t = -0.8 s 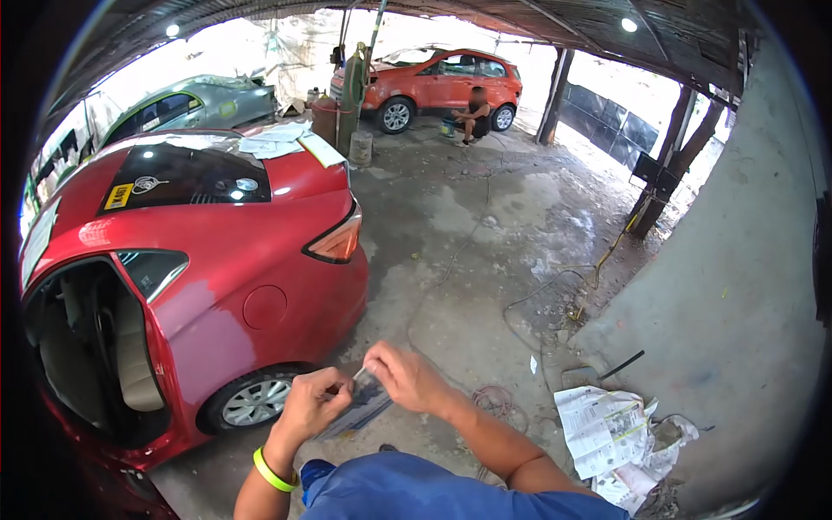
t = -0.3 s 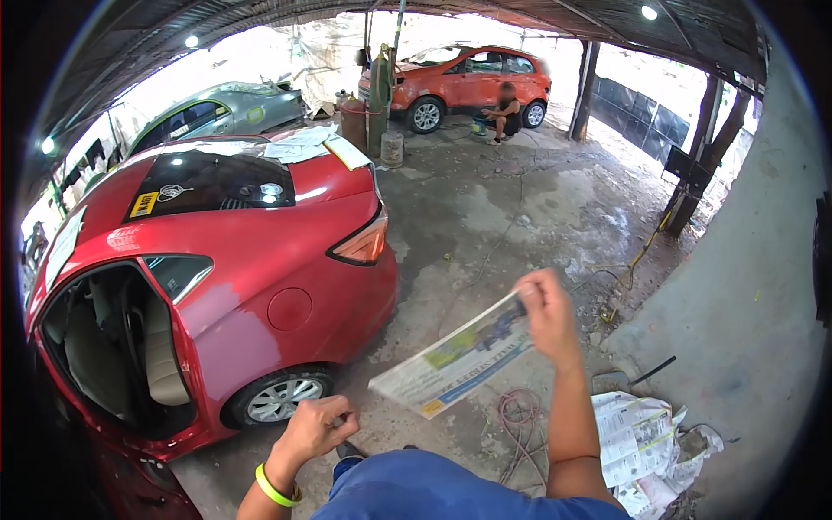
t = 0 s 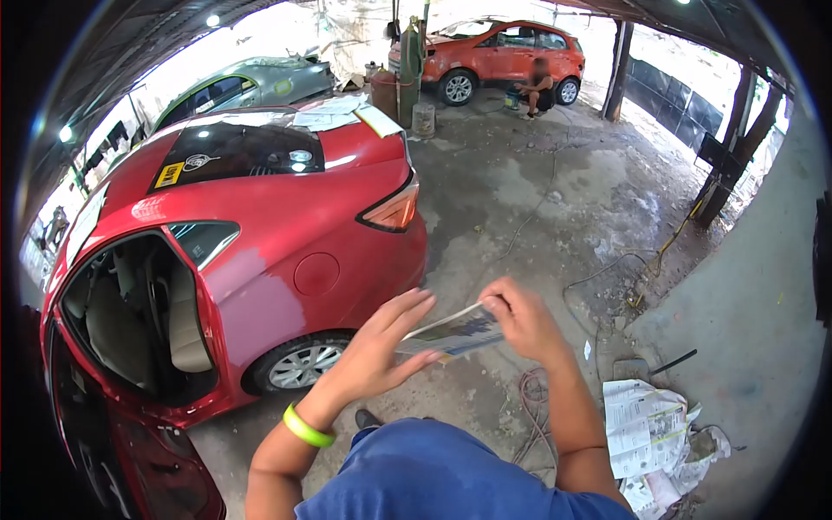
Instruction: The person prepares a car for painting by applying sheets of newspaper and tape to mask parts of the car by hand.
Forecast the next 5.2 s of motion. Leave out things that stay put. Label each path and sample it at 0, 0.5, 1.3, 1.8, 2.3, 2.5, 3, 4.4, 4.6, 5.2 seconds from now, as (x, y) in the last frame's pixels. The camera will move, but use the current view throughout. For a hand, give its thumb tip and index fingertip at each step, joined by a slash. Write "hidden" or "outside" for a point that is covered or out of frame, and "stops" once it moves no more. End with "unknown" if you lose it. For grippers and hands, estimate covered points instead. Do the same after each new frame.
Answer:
newspaper sheet with dark advertisement: (452, 334) (415, 383) (418, 386) (426, 379) (444, 348) (434, 356) (451, 342) (455, 357) (459, 367) (472, 361)
newspaper sheet with green stripe: hidden hidden hidden hidden hidden hidden hidden (398, 344) (406, 360) (418, 362)
left hand: (440, 346)/(435, 311) (426, 355)/(429, 349) (413, 343)/(414, 339) (418, 358)/(415, 357) (403, 363)/(397, 331) (421, 347)/(419, 338) (463, 363)/(452, 334) (409, 291)/(415, 297) (444, 316)/(445, 266) (454, 318)/(451, 314)
right hand: (489, 300)/(490, 299) (451, 344)/(456, 338) (429, 338)/(431, 333) (452, 327)/(452, 326) (469, 320)/(469, 316) (450, 338)/(450, 332) (459, 348)/(456, 344) (480, 323)/(478, 321) (462, 319)/(460, 314) (471, 316)/(469, 312)

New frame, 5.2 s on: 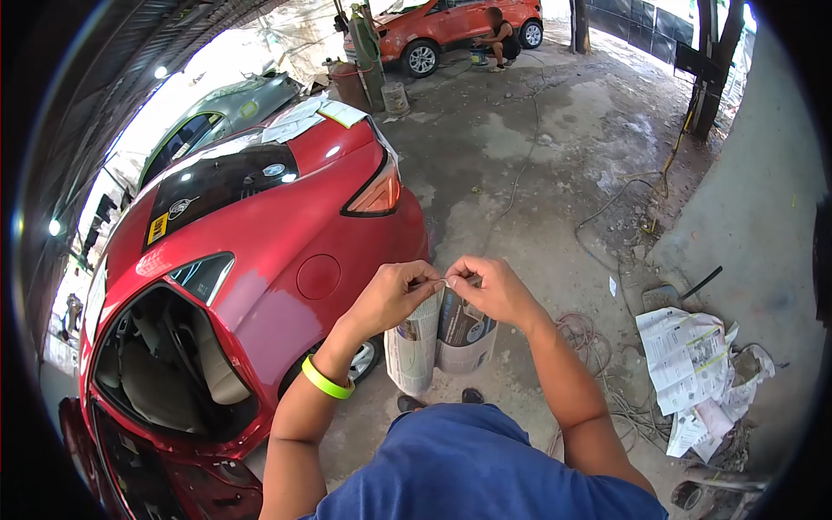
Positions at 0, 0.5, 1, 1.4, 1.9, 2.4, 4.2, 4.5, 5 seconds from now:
newspaper sheet with dark advertisement: (467, 328) (455, 330) (452, 337) (462, 326) (495, 306) (461, 302) (329, 251) (288, 227) (237, 221)
newspaper sheet with green stripe: (411, 341) (409, 346) (382, 364) (387, 347) (402, 320) (363, 317) (91, 268) (97, 280) (97, 280)
left hand: (437, 288)/(435, 283) (428, 293)/(427, 287) (419, 295)/(416, 290) (413, 281)/(407, 279) (360, 304)/(355, 306) (297, 267)/(298, 270) (90, 284)/(85, 297) (75, 280)/(66, 296) (229, 229)/(234, 224)
right hand: (453, 281)/(452, 278) (440, 285)/(444, 285) (458, 300)/(460, 297) (466, 292)/(468, 292) (514, 267)/(516, 270) (485, 244)/(486, 245) (334, 246)/(358, 257) (283, 204)/(305, 202) (262, 214)/(260, 217)

